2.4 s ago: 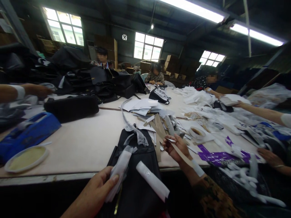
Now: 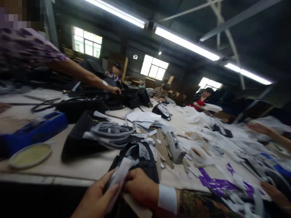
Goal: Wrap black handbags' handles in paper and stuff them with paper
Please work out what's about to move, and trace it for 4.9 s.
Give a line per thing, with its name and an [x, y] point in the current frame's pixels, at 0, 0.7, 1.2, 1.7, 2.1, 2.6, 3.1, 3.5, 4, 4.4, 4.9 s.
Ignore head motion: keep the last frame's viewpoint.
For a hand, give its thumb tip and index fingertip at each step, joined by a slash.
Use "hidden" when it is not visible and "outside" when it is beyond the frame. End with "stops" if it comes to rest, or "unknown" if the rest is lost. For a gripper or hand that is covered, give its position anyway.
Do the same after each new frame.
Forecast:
bag strap bundled in white paper: [119, 180] [125, 176] [123, 181] [124, 180] [126, 180] [125, 180] [124, 179] [113, 189] [120, 187] [120, 191] [113, 187]
brown and white paper strip: [135, 206] outside outside outside [142, 210] [135, 194] [130, 202] [115, 183] [116, 184] [117, 189] [113, 194]
left hand: [121, 182]/[122, 168] [120, 196]/[124, 173] [122, 199]/[118, 185] [123, 191]/[119, 200] [121, 194]/[118, 197] [121, 194]/[121, 195] [120, 192]/[117, 197] [121, 195]/[120, 196] [121, 191]/[121, 197] [122, 196]/[122, 197] [120, 195]/[115, 208]
right hand: [118, 189]/[113, 191] [118, 186]/[118, 178] [122, 184]/[118, 179] [120, 181]/[118, 178] [125, 197]/[127, 205] [127, 192]/[125, 197] [135, 199]/[123, 204] [117, 186]/[113, 195] [117, 177]/[111, 175] [119, 181]/[121, 186] [118, 190]/[119, 196]

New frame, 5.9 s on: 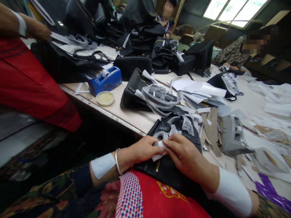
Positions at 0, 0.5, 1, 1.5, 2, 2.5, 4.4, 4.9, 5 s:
bag strap bundled in white paper: [161, 144] [162, 142] [162, 141] [162, 141] [160, 145] [160, 146] hidden [170, 145] [167, 145]
brown and white paper strip: [161, 145] [161, 142] [160, 141] [163, 146] [159, 147] [159, 148] hidden [168, 146] [165, 146]
piece of clear tape: hidden hidden hidden hidden hidden hidden [256, 143] [250, 155] [249, 154]
left hand: [167, 152]/[162, 153] [165, 149]/[161, 150] [166, 146]/[161, 149] [168, 154]/[164, 155] stops
right hand: [167, 148]/[163, 147] [165, 150]/[165, 148] [163, 149]/[163, 152] [166, 151]/[164, 149] [168, 146]/[169, 150] [164, 150]/[163, 152] [274, 143]/[274, 141] [250, 151]/[249, 157] unknown

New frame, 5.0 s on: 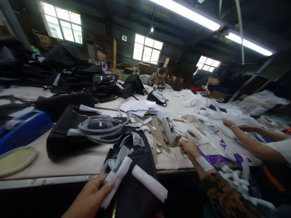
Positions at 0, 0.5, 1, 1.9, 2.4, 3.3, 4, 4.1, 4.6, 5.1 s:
bag strap bundled in white paper: [116, 177] [119, 174] [115, 174] [116, 175] [114, 180] [111, 174] [109, 180] [110, 179] [110, 179] [112, 179]
brown and white paper strip: [114, 180] [116, 179] [113, 181] [114, 182] [111, 183] [108, 181] [106, 180] [107, 180] [107, 181] [107, 178]
piece of clear tape: [179, 142] [163, 143] [114, 183] [114, 190] [116, 189] hidden hidden hidden hidden hidden
left hand: [118, 178]/[121, 178] [116, 183]/[117, 188] [113, 185]/[116, 187] [112, 189]/[113, 194] [113, 187]/[115, 192] [105, 185]/[108, 186] [110, 177]/[114, 188] [110, 178]/[115, 186] [114, 170]/[115, 181] [115, 171]/[117, 176]

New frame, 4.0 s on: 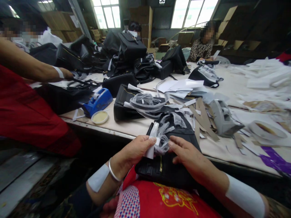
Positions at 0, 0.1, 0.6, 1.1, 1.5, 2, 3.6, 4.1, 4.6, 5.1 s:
bag strap bundled in white paper: [157, 142] [157, 141] [156, 142] [157, 142] [157, 142] [154, 144] [156, 148] stops
brown and white paper strip: [155, 141] [155, 141] [153, 142] [153, 140] hidden hidden [149, 146] stops
black bag strap in translucent sleeve: hidden hidden hidden hidden hidden hidden hidden [197, 117] [193, 106] [200, 31]
left hand: [159, 139]/[160, 148] [160, 140]/[161, 148] [160, 136]/[160, 145] [161, 137]/[161, 142] [158, 138]/[157, 136] [154, 138]/[152, 144] unknown
right hand: [168, 142]/[166, 140] [166, 141]/[162, 146] [161, 147]/[158, 144] [166, 131]/[165, 126] [148, 130]/[150, 131] [160, 127]/[161, 130] [192, 162]/[186, 168] [212, 118]/[198, 120] [195, 132]/[191, 136] [227, 95]/[215, 92]

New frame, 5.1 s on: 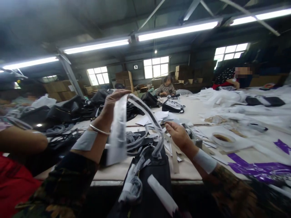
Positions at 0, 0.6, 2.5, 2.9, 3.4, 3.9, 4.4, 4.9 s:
black bag strap in translucent sleeve: [134, 102] [157, 157] [155, 136] [147, 136] [151, 140] [154, 144] [151, 140] [148, 139]
left hand: [131, 97]/[130, 93] [152, 120]/[149, 123] unknown
right hand: [165, 125]/[163, 123] [170, 161]/[161, 172] [163, 145]/[164, 154] [165, 150]/[167, 160] [155, 156]/[155, 163] [161, 160]/[160, 165] [155, 154]/[156, 161] [153, 161]/[152, 167]

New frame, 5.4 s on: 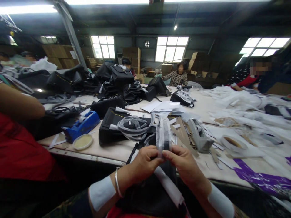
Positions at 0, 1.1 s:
left hand: [165, 158]/[165, 161] [164, 148]/[164, 151]

